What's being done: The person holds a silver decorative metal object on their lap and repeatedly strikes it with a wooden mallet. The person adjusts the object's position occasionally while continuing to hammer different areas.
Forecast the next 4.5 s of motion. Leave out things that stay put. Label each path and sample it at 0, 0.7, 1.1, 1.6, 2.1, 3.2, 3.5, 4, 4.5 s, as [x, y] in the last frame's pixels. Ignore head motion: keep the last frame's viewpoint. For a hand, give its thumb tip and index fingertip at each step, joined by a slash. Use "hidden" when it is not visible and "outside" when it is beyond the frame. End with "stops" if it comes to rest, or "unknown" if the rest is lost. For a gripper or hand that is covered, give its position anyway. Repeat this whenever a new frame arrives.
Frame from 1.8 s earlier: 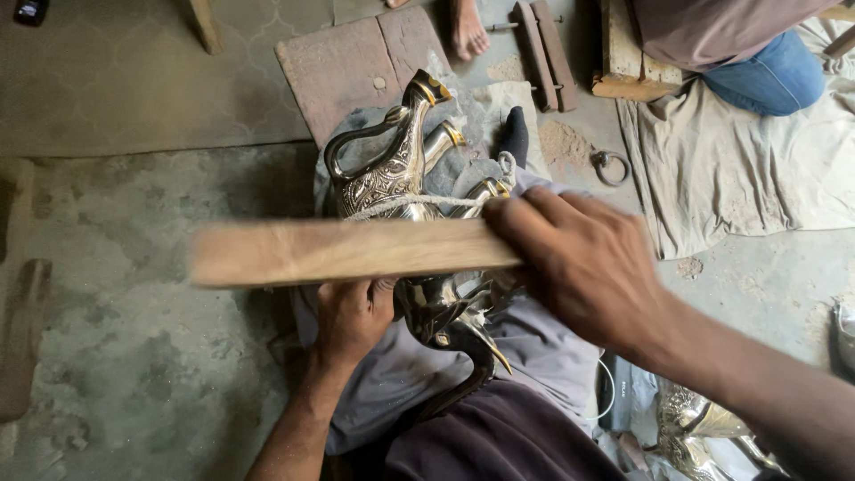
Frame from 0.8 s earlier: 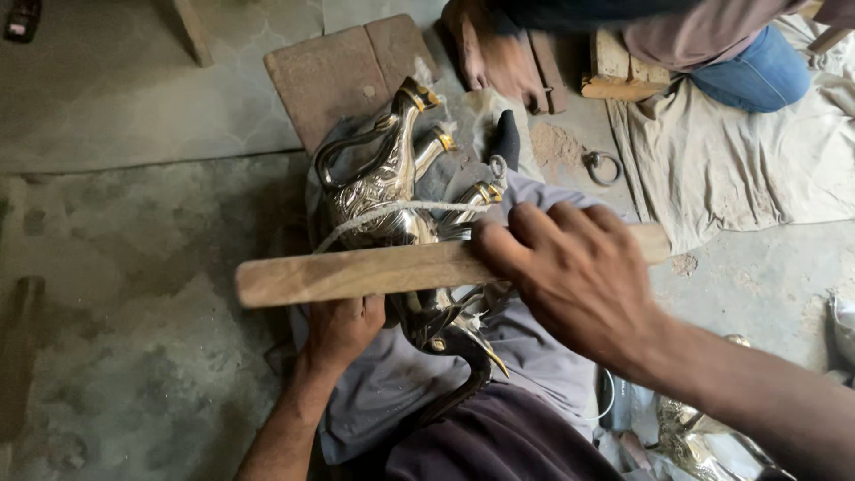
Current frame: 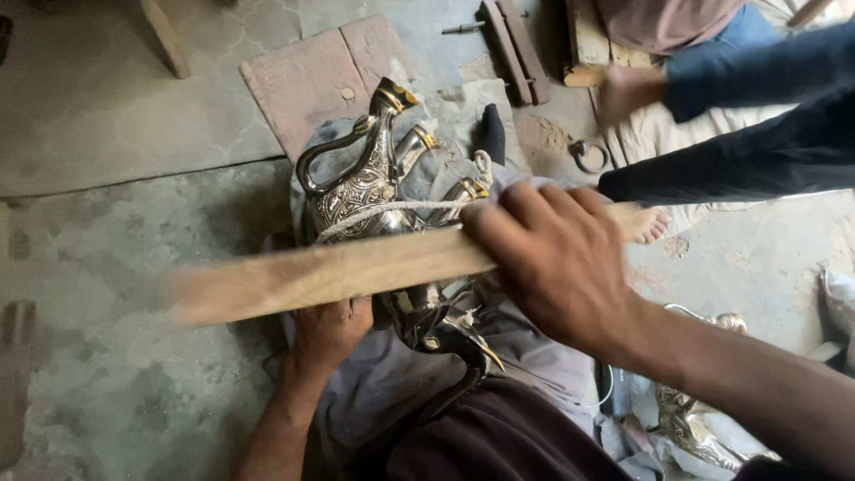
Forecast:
light wooden mallet stick: [421, 258] [453, 247] [386, 267] [451, 231] [359, 276] [404, 256] [361, 303] [503, 192] [587, 160]
small metal chisel: hidden hidden hidden hidden hidden hidden hidden [300, 285] [390, 252]
left hand: [365, 276]/[355, 260] [357, 283]/[352, 269] [377, 292]/[366, 281] [398, 293]/[384, 284] [379, 297]/[363, 288] [385, 299]/[369, 291] [382, 315]/[380, 299] [340, 282]/[315, 281] [401, 264]/[390, 235]
right hand: [481, 260]/[482, 220] [506, 224]/[497, 207] [477, 223]/[461, 190] [465, 217]/[439, 197] [465, 229]/[442, 205] [453, 218]/[442, 204] [463, 242]/[435, 221] [557, 237]/[573, 197] [580, 228]/[593, 183]

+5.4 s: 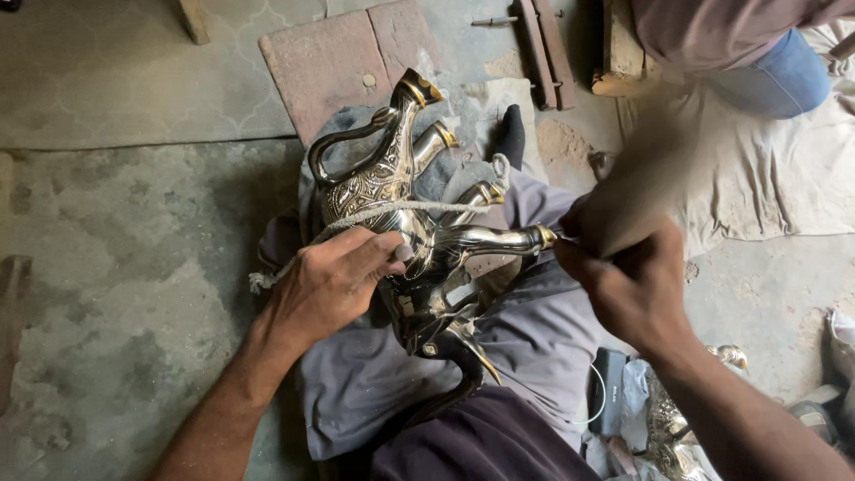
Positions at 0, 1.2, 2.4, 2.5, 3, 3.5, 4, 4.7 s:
light wooden mallet stick: [641, 180] [552, 247] [613, 228] [609, 223] [557, 249] [577, 247] [574, 255] [570, 228]
small metal chisel: [403, 254] hidden [427, 228] [431, 229] [425, 241] [428, 245] [428, 245] [367, 269]
left hand: [396, 268]/[398, 237] [387, 255]/[406, 230] [420, 255]/[430, 206] [419, 254]/[431, 209] [389, 256]/[430, 223] [391, 261]/[429, 219] [399, 260]/[430, 225] [389, 267]/[377, 250]
right hand: [572, 246]/[573, 217] [581, 240]/[577, 224] [604, 277]/[625, 252] [600, 272]/[622, 248] [578, 273]/[579, 250] [588, 252]/[595, 245] [595, 270]/[603, 246] [616, 228]/[611, 202]

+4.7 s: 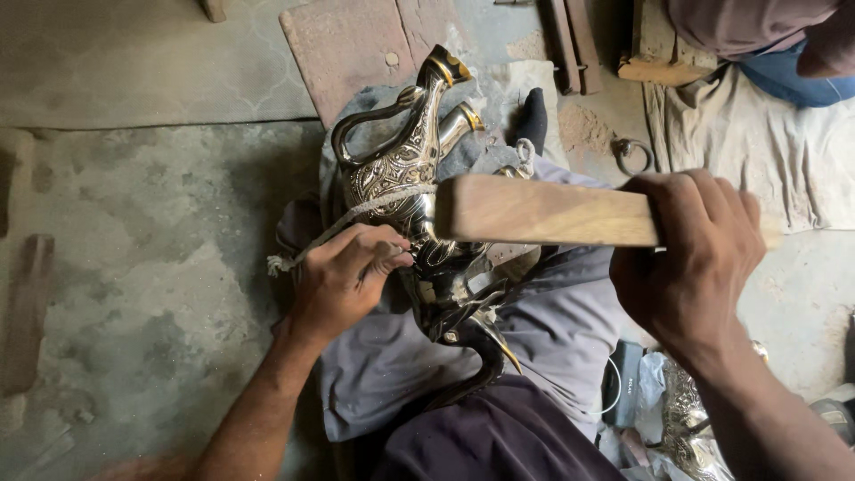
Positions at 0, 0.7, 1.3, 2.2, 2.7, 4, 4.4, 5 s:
light wooden mallet stick: [594, 216] [603, 177] [582, 212] [602, 140] [590, 208] [642, 148] [615, 214] [609, 228]
small metal chisel: [385, 254] [397, 246] [398, 245] [400, 245] hidden [406, 237] [373, 240] [378, 251]
left hand: [406, 253]/[395, 236] [400, 247]/[401, 232] [403, 251]/[402, 241] [403, 245]/[395, 231] [397, 246]/[402, 224] [406, 244]/[408, 216] [398, 242]/[391, 231] [401, 258]/[390, 246]
right hand: [643, 217]/[640, 190] [599, 206]/[604, 183] [610, 210]/[593, 181] [608, 206]/[605, 180] [604, 199]/[613, 179] [613, 209]/[613, 180] [637, 194]/[628, 194] [617, 209]/[619, 200]

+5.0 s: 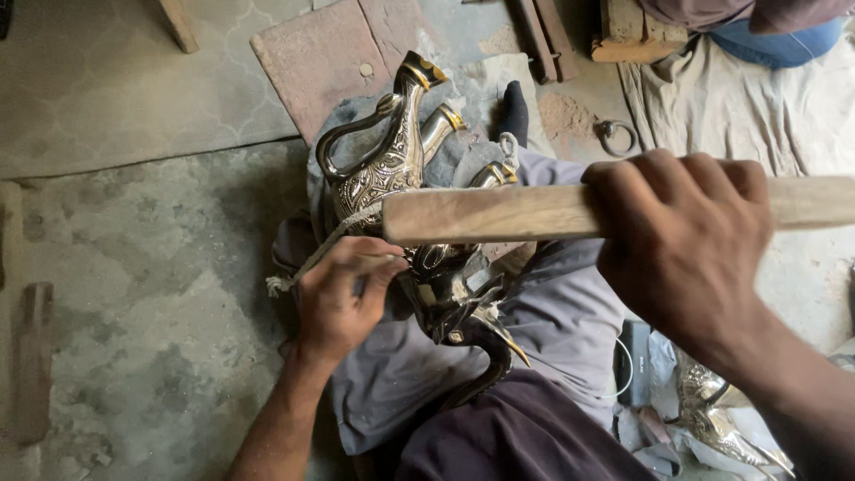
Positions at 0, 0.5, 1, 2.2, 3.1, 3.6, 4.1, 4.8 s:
light wooden mallet stick: [601, 211] [599, 166] [582, 208] [586, 175] [602, 165] [563, 154] [505, 192] [489, 211]
small metal chisel: [375, 261] [441, 205] [463, 203] hidden hidden hidden hidden hidden
silver elephant figurine with gold trim: [418, 227] [423, 229] [421, 229] [424, 227] [430, 223] stops
left hand: [399, 265]/[387, 254] [445, 231]/[447, 190] [425, 222]/[463, 197] [424, 239]/[414, 225] [437, 243]/[431, 193] [430, 243]/[415, 224] [421, 272]/[407, 263] [420, 263]/[409, 253]
right hand: [606, 192]/[607, 182] [660, 193]/[662, 148] [610, 223]/[609, 196] [602, 169]/[596, 151] [627, 165]/[618, 144] [628, 140]/[624, 93] [511, 168]/[513, 144] [551, 167]/[538, 154]

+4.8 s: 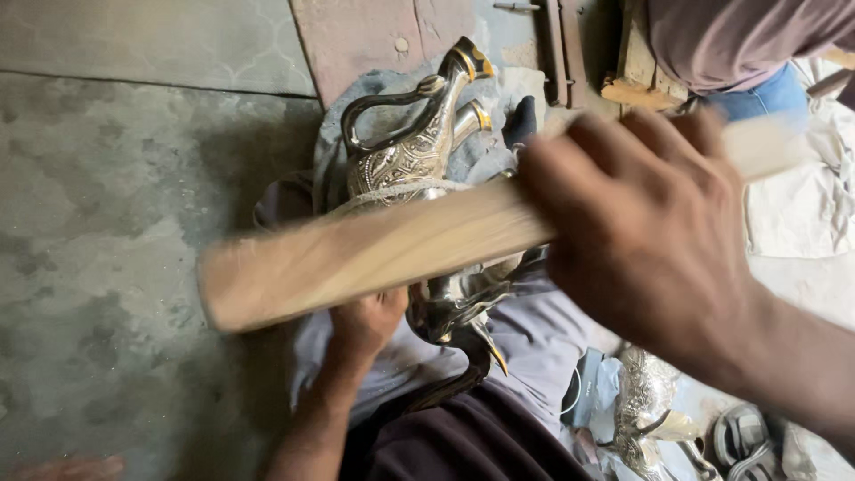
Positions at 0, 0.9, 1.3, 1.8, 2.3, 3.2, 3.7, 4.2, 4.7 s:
dark wooden mallet stick: hidden hidden hidden [722, 262] [644, 160] [547, 200] [407, 316] [572, 215] [604, 203]
small metal chisel: hidden [235, 338] [255, 319] [412, 228] [465, 213] [411, 259] [388, 279] [396, 271] [406, 260]
left hand: [406, 254]/[397, 242] [274, 327]/[254, 325] [302, 317]/[280, 309] [438, 239]/[418, 195] [454, 227]/[461, 194] [434, 245]/[420, 248] [441, 257]/[433, 261] [426, 257]/[422, 246] [438, 262]/[415, 245]
right hand: [571, 188]/[563, 172] [505, 285]/[527, 276] [493, 270]/[519, 255] [686, 300]/[728, 313] [647, 198]/[656, 184] [524, 182]/[535, 158] [421, 267]/[378, 234] [564, 195]/[564, 181] [648, 202]/[634, 152]

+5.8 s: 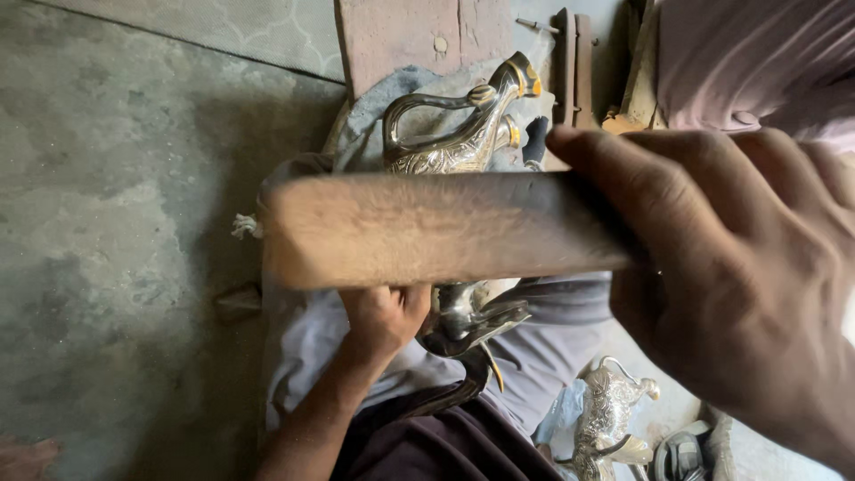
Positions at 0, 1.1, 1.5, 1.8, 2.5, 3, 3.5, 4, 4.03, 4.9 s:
dark wooden mallet stick: [561, 224] [605, 238] [535, 250] [573, 214] [672, 257] [581, 208] [695, 214] [697, 272] [734, 262] [644, 266]
silver elephant figurine with gold trim: [448, 234] [446, 234] [457, 236] [455, 236] [461, 235] [465, 232] [452, 226] stops
left hand: [423, 264]/[412, 252] [438, 251]/[433, 213] [440, 262]/[426, 235] [444, 262]/[437, 235] [490, 227]/[543, 232] [447, 248]/[430, 232] [480, 247]/[510, 224] [467, 238]/[517, 234] [469, 238]/[519, 232] [467, 248]/[522, 231]
right hand: [618, 204]/[566, 125] [667, 230]/[650, 192] [552, 241]/[530, 161] [624, 194]/[600, 156] [683, 238]/[684, 209] [607, 197]/[596, 180] [712, 238]/[731, 202] [637, 265]/[653, 259] [638, 269]/[653, 261] [659, 256]/[664, 255]

